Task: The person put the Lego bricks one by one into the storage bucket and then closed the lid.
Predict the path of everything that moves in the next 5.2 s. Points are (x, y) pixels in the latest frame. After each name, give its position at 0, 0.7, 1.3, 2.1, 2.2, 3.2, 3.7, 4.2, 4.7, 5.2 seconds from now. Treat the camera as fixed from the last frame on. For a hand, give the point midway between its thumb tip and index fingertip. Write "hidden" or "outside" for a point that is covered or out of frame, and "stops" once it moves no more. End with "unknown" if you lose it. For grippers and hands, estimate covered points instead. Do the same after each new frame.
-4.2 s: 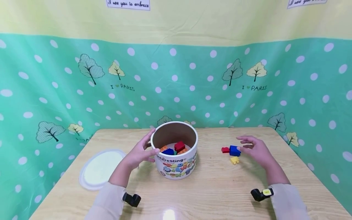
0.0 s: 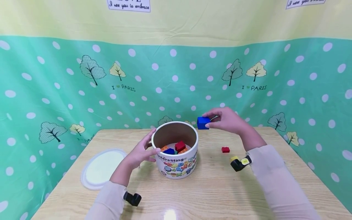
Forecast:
blue Lego brick: (203, 123) (187, 123) (181, 122) (172, 144) stops
right hand: (203, 122) (186, 122) (178, 121) (178, 119) (179, 119) (214, 128) (228, 142) (237, 154) (236, 158) (233, 159)

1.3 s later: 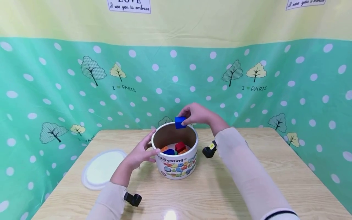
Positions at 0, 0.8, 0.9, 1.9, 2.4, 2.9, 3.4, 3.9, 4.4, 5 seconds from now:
blue Lego brick: (180, 122) (171, 144) stops
right hand: (178, 122) (178, 119) (179, 119) (214, 128) (228, 143) (237, 154) (236, 158) (233, 160) (233, 162) (231, 157)

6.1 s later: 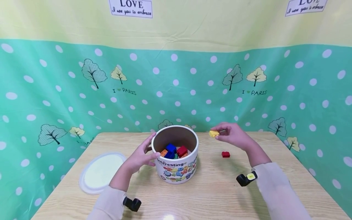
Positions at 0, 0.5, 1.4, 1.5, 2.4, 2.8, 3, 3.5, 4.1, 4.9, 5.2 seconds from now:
yellow Lego brick: (214, 133) (203, 127) (187, 122) (185, 122) (176, 156) stops
right hand: (212, 135) (202, 128) (185, 123) (184, 123) (184, 126) (192, 128) (198, 129) (212, 136) (223, 145) (223, 153) (220, 156)

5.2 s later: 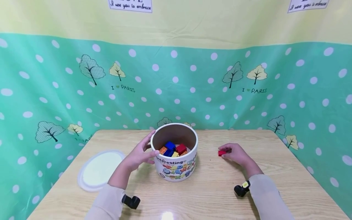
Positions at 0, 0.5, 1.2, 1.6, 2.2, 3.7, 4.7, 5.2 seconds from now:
small red Lego brick: (222, 152) (216, 147) (202, 126) (190, 122) (176, 124) (175, 147) stops
left hand: (154, 142) (154, 142) (154, 141) (154, 141) (154, 141) (146, 149) (111, 164) (92, 168)
right hand: (219, 154) (215, 149) (200, 127) (188, 124) (175, 122) (187, 140) (161, 158) (146, 166)

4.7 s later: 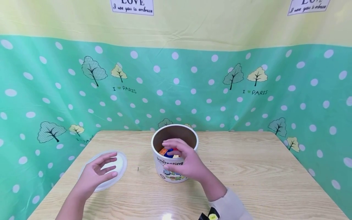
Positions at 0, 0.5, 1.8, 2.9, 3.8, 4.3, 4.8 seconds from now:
left hand: (112, 164) (93, 168) (75, 174) (80, 176) (84, 176) (75, 177) (68, 174)
right hand: (161, 158) (146, 166) (123, 171) (127, 170) (129, 170) (125, 170) (122, 169)

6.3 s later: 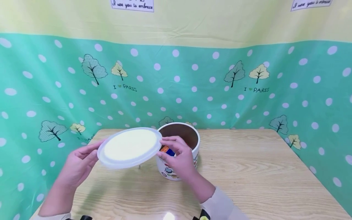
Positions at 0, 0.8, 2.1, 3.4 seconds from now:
round white bucket lid: (130, 147) (162, 138) (174, 122) (177, 135)
left hand: (96, 148) (131, 144) (145, 125) (153, 138)
right hand: (156, 149) (190, 134) (198, 122) (197, 135)

